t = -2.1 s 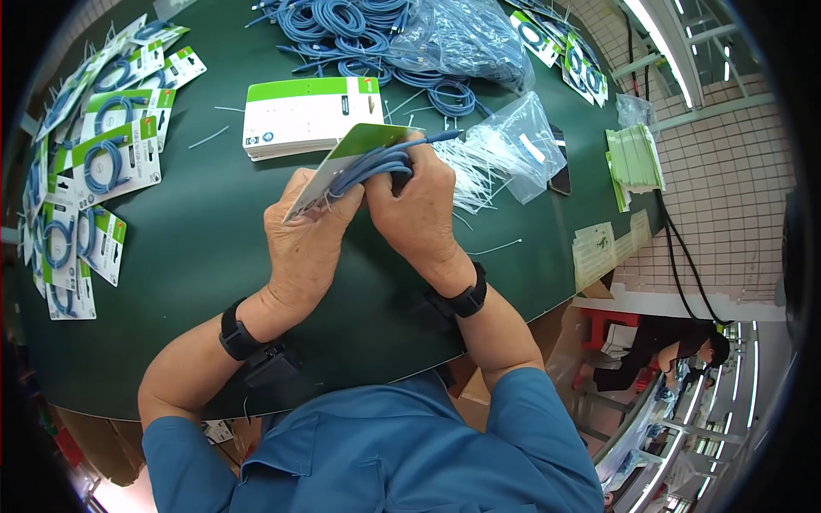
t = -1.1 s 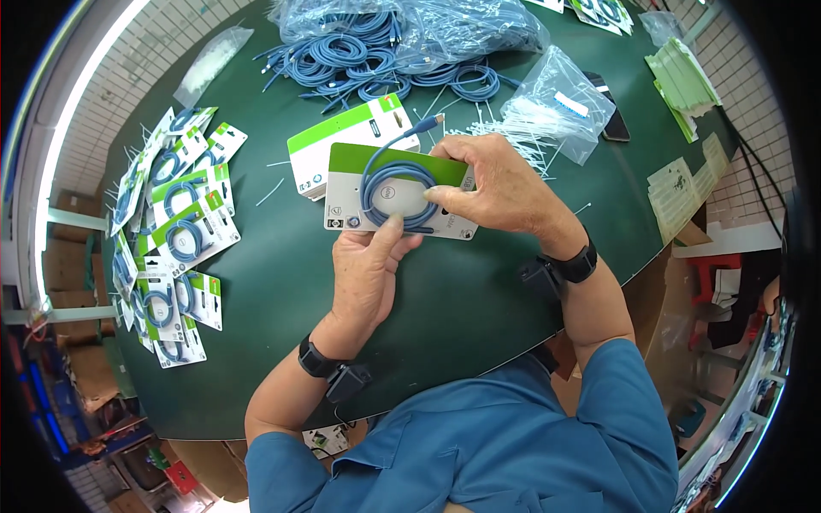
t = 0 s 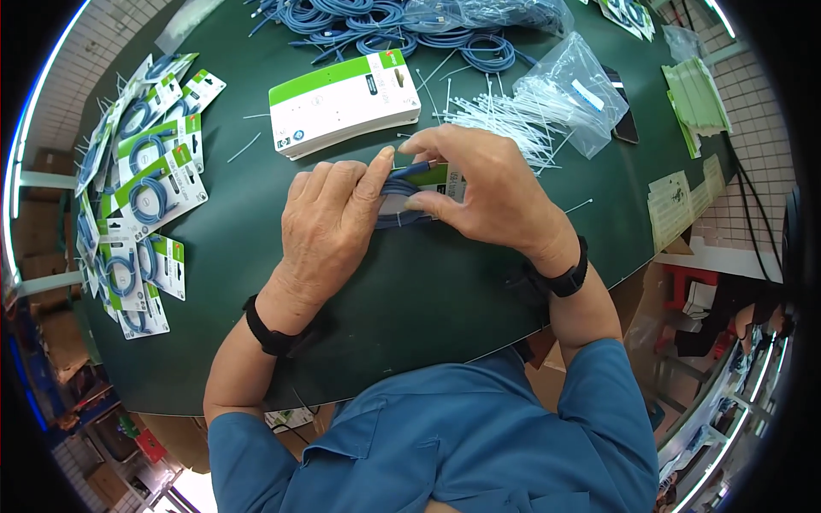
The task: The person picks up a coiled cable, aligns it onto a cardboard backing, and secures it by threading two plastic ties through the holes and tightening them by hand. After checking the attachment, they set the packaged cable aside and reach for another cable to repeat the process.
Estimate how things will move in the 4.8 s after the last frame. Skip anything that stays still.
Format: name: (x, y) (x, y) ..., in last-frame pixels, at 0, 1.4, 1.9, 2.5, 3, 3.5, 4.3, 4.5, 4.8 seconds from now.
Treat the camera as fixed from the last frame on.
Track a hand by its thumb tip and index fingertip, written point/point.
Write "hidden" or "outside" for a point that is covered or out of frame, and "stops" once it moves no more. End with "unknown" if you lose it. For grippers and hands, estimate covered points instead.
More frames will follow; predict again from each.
green and white card with coiled blue cable: (400, 199) (393, 193) (418, 211) (420, 219) (420, 216) (434, 239) stops
white zip tie: hidden hidden hidden hidden (464, 110) (487, 99) (427, 181) (425, 182) (425, 189)
left hand: (370, 193)/(389, 153) (370, 203)/(372, 188) (382, 221)/(384, 211) (390, 228)/(391, 218) (388, 228)/(389, 217) (399, 245)/(404, 235) stops
right hand: (417, 199)/(415, 163) (411, 188)/(424, 179) (444, 150)/(441, 134) (441, 143)/(447, 140) (464, 115)/(468, 101) (488, 90)/(485, 93) (428, 141)/(428, 142) (425, 145)/(426, 146) (420, 154)/(422, 155)

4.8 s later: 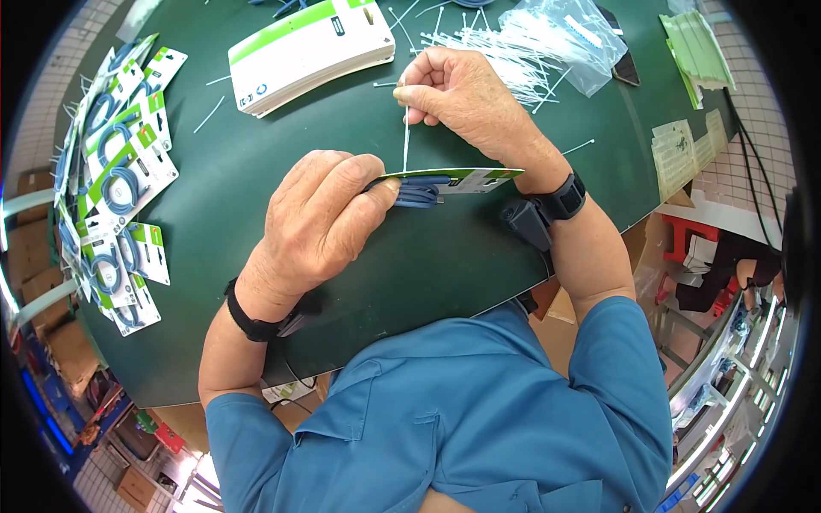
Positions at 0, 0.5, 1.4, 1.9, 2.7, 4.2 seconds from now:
green and white card with coiled blue cable: (418, 186) (418, 184) (414, 188) (400, 185) (395, 194) (406, 195)
white zip tie: (407, 131) (410, 192) (422, 190) (386, 115) (372, 131) (380, 128)
left hand: (379, 193)/(382, 185) (382, 193)/(378, 186) (383, 184)/(384, 185) (367, 169)/(364, 149) (368, 167)/(360, 156) (382, 172)/(376, 160)
right hand: (398, 93)/(401, 94) (386, 136)/(389, 130) (392, 162)/(385, 151) (435, 75)/(429, 64) (375, 131)/(378, 121) (370, 114)/(381, 103)

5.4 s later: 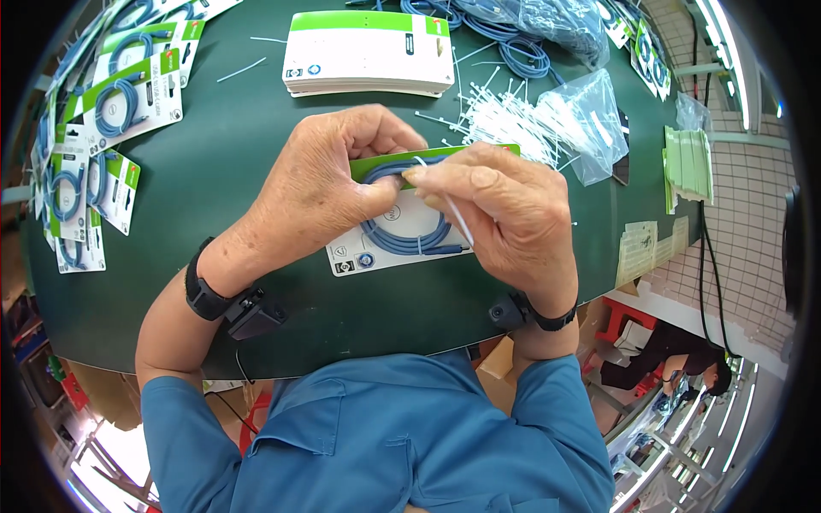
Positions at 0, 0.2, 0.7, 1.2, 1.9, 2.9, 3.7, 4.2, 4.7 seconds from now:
green and white card with coiled blue cable: (413, 212) (409, 208) (410, 208) (408, 206) (404, 207) (399, 212) (424, 218) (426, 236) (416, 211)
white zip tie: (446, 201) (438, 218) (431, 183) (430, 174) (426, 168) (413, 175) (401, 192) (405, 202) (415, 163)
left hand: (393, 181)/(406, 161) (383, 182)/(403, 161) (381, 177)/(402, 159) (375, 174)/(396, 160) (376, 176)/(396, 161) (383, 179)/(399, 166) (364, 191)/(396, 173) (367, 210)/(405, 186) (379, 209)/(419, 192)
right hand: (431, 194)/(414, 172) (441, 227)/(418, 202) (436, 236)/(424, 215) (443, 213)/(447, 213) (429, 190)/(435, 189) (422, 204)/(408, 200) (438, 197)/(407, 159) (420, 189)/(424, 173) (437, 155)/(437, 153)

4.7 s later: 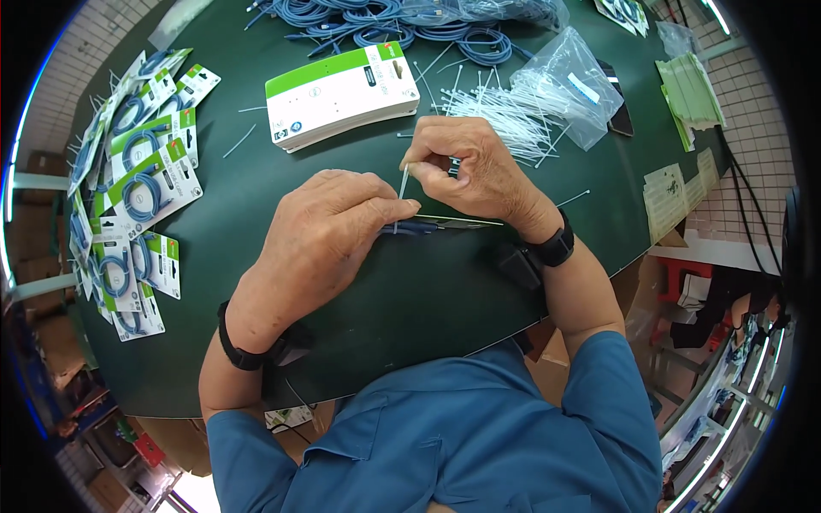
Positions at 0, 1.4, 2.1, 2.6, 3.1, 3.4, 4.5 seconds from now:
green and white card with coiled blue cable: (410, 224) (362, 131) (372, 147) (401, 119) (381, 157) (373, 162) (349, 143)
white zip tie: (404, 182) (329, 148) (348, 137) (361, 130) hidden hidden hidden
left hand: (380, 231)/(406, 208) (337, 142)/(342, 124) (343, 142)/(361, 135) (374, 165)/(379, 142) (357, 179)/(339, 92) (368, 169)/(342, 72) (350, 153)/(340, 117)
right hand: (422, 168)/(420, 167) (395, 148)/(383, 128) (393, 159)/(383, 152) (417, 132)/(401, 120) (477, 108)/(493, 43) (404, 184)/(402, 133) (449, 167)/(457, 158)

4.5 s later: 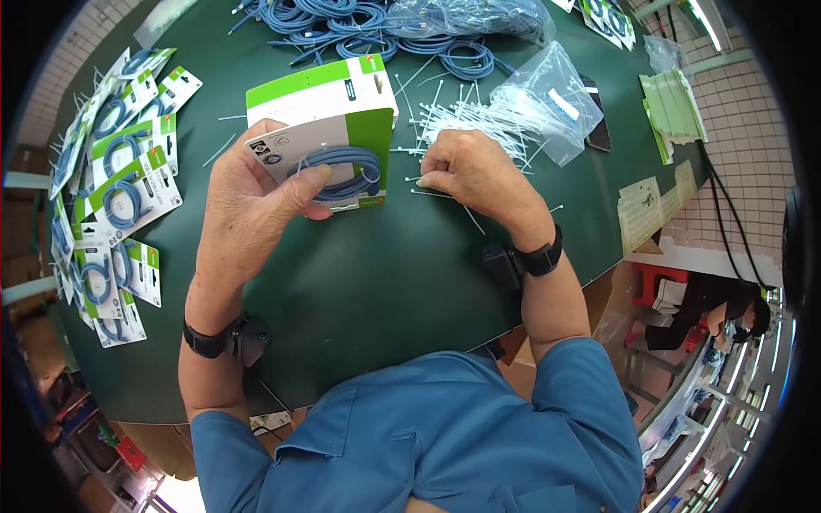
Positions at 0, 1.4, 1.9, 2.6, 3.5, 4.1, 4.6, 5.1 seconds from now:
green and white card with coiled blue cable: (328, 162) (329, 166) (326, 143) (315, 137) (328, 149) (396, 249) (354, 215) (365, 212)
white zip tie: hidden (421, 158) (528, 164) (429, 211) (401, 208) (423, 242) (364, 243) (399, 239)
left hand: (329, 173)/(321, 134) (310, 186)/(329, 147) (346, 179)/(331, 154) (336, 177)/(319, 167) (363, 202)/(346, 192) (387, 253)/(402, 242) (316, 160)/(340, 142) (343, 183)/(357, 145)
right hand: (425, 180)/(433, 172) (427, 159)/(425, 151) (505, 155)/(528, 147) (454, 242)/(467, 225) (407, 217)/(410, 211) (431, 248)/(435, 227) (416, 201)/(420, 185) (383, 207)/(377, 207)

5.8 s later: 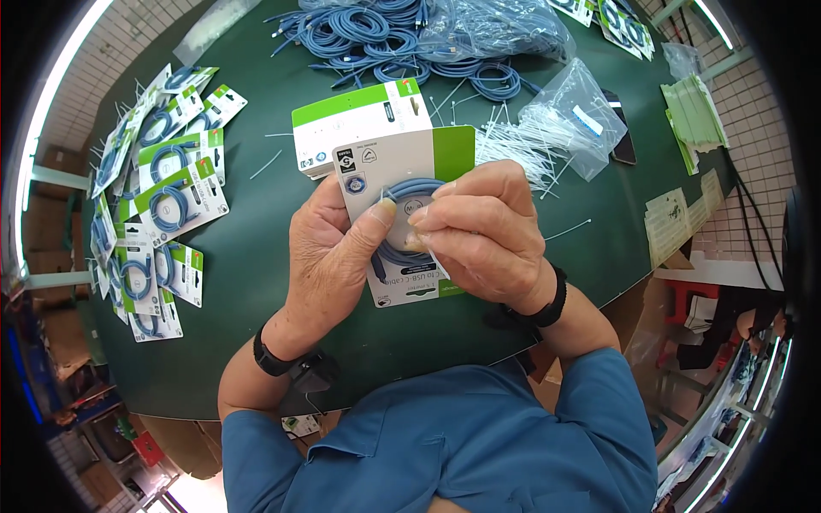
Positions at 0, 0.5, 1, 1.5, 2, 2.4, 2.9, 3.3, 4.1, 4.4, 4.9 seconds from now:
green and white card with coiled blue cable: (405, 215) (408, 216) (417, 225) (423, 227) (425, 224) (423, 224) (423, 225) (426, 226) (418, 227) (429, 233) (431, 238)
white zip tie: hidden hidden hidden (461, 239) hidden hidden hidden hidden (447, 242) (461, 252) (463, 260)
white zip tie: (426, 239) (448, 261) (455, 234) (445, 192) (446, 222) (445, 222) (443, 219) (443, 219) (439, 213) (441, 218) (440, 229)
left hand: (384, 206)/(389, 168) (385, 202)/(389, 164) (397, 207)/(404, 170) (409, 210)/(416, 172) (410, 209)/(418, 171) (410, 208)/(419, 173) (412, 209)/(420, 175) (419, 215)/(420, 180) (412, 216)/(412, 179) (416, 220)/(417, 180) (418, 230)/(416, 190)
right hand: (418, 234)/(428, 235) (414, 263)/(449, 253) (423, 238)/(451, 233) (446, 182)/(444, 167) (452, 226)/(439, 224) (450, 215)/(448, 215) (444, 205)/(442, 201) (443, 200)/(437, 194) (451, 195)/(436, 186) (492, 133)/(489, 122) (444, 186)/(430, 186)

